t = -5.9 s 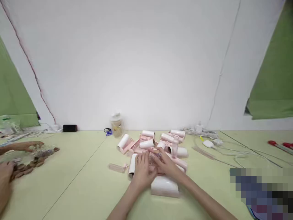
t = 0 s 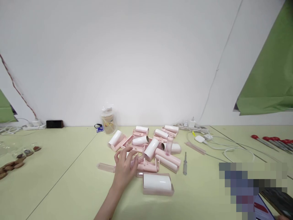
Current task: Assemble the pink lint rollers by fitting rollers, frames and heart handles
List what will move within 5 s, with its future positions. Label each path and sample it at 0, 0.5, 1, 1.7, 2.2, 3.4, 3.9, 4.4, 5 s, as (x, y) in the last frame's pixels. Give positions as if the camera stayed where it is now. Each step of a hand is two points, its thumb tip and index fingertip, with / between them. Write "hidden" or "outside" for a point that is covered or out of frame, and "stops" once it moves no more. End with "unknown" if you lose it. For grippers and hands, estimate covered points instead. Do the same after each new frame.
white lint roll: (157, 183) (157, 183) (157, 183) (157, 183) (157, 183) (170, 173) (175, 182) (190, 169) (190, 171)
translucent pink roller cover: (158, 191) (158, 191) (158, 191) (158, 191) (158, 191) (168, 190) (164, 189) (169, 203) (164, 184)
left hand: (135, 156)/(138, 153) (135, 157)/(137, 153) (135, 156)/(137, 153) (136, 156)/(138, 152) (137, 158)/(140, 155) (162, 172)/(159, 173) (160, 173)/(159, 170) outside/(159, 184) (154, 199)/(155, 180)

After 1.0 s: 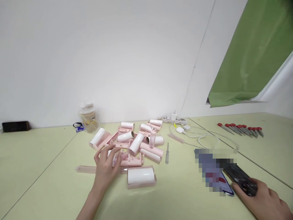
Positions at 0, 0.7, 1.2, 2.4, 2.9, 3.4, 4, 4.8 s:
white lint roll: (141, 176) (141, 176) (141, 176) (153, 166) (157, 173) (170, 160) (170, 161) (173, 147)
translucent pink roller cover: (142, 184) (142, 184) (142, 184) (151, 182) (147, 182) (152, 194) (148, 176) (144, 174)
left hand: (118, 154)/(121, 150) (119, 154)/(121, 150) (121, 156)/(124, 153) (146, 166)/(143, 167) (143, 167)/(143, 164) (147, 214)/(143, 178) (139, 193)/(139, 174) (135, 190)/(140, 172)

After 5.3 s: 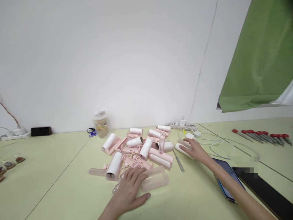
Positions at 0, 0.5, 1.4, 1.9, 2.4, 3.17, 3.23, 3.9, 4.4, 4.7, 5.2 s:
small clear-handled screwdriver: (179, 161) hidden hidden (214, 188) (206, 174) (202, 191) (201, 191) outside outside (178, 216) (197, 197)
pink roller frame with clear handle: (162, 154) (165, 152) (178, 206) (161, 203) (110, 203) (176, 219) outside outside (172, 215) (173, 216) (165, 194)
white lint roll: (160, 161) (164, 159) outside (179, 217) (125, 201) (168, 206) (169, 207) (164, 205) (165, 205) (165, 206) (159, 182)
translucent pink roller cover: (160, 164) (163, 162) outside (181, 219) (185, 167) (181, 172) stops
left hand: (144, 191)/(148, 176) (155, 189)/(162, 181) outside/(173, 207) (167, 204)/(165, 199) (112, 199)/(109, 197) outside/(168, 219) outside (174, 216)/(167, 201) (170, 218)/(165, 199) outside/(165, 196) (168, 186)/(164, 173)
right hand: (180, 146)/(181, 141) (166, 150)/(168, 151) (182, 162)/(177, 160) (203, 190)/(194, 186) (193, 179)/(196, 165) (192, 176)/(198, 198) (187, 178)/(191, 198) (176, 206)/outside outside outside (178, 183)/(185, 195)

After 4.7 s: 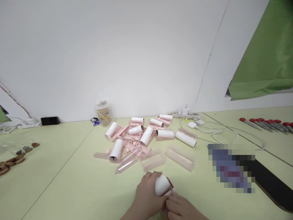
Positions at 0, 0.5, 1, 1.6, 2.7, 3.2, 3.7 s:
small clear-handled screwdriver: (173, 193) (190, 179) (169, 150) (168, 146) (170, 150) (187, 142) (191, 139)
pink roller frame with clear handle: (168, 193) (162, 176) (157, 172) (166, 171) stops
white lint roll: (162, 185) (156, 165) (151, 160) (135, 154) (152, 153) (167, 137) (168, 134)
left hand: (166, 197)/(162, 177) (164, 169)/(162, 158) (160, 158)/(158, 151) (141, 144)/(136, 143) (155, 158)/(156, 148) (174, 142)/(171, 134) unknown
right hand: (165, 216)/outside (173, 167)/(180, 177) (160, 148)/(159, 148) (169, 149)/(162, 148) (162, 155)/(157, 148) (180, 144)/(178, 145) (180, 141)/(176, 136)

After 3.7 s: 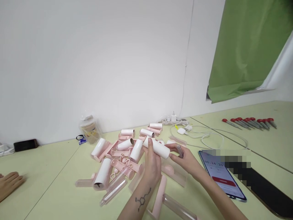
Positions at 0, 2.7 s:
small clear-handled screwdriver: (179, 150) (185, 188)
white lint roll: (157, 147) (167, 162)
right hand: (169, 154)/(165, 148) (186, 185)/(168, 169)

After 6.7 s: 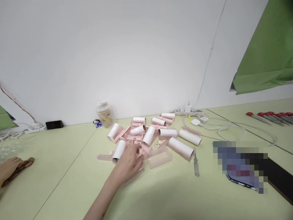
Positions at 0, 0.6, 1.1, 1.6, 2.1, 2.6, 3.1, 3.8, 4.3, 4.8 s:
translucent pink roller cover: (159, 157) (159, 157) (159, 157) (159, 157) (148, 159) (158, 157) (161, 154) (164, 154) stops
white lint roll in translucent cover: (119, 151) (119, 151) (119, 151) (119, 151) (120, 149) (121, 147) (136, 153) (160, 180) stops
clear pink handle tube: (135, 175) (135, 174) (137, 182) (141, 176) (116, 147) hidden hidden hidden hidden (125, 144)
clear pink handle tube: hidden (129, 168) (129, 168) (129, 168) (129, 168) (129, 168) (130, 168) (132, 168) (130, 163) (128, 160)
pink roller frame: hidden hidden (132, 158) (132, 158) (132, 158) (132, 158) (133, 155) (134, 151) (149, 152) (188, 170)
left hand: (141, 156)/(142, 152) (131, 166)/(133, 164) (135, 188)/(139, 185) (146, 162)/(150, 164) (127, 144)/(127, 140) (127, 145)/(124, 140) (137, 160)/(135, 140) (135, 169)/(138, 166) (132, 156)/(135, 158) (151, 197)/(150, 174)

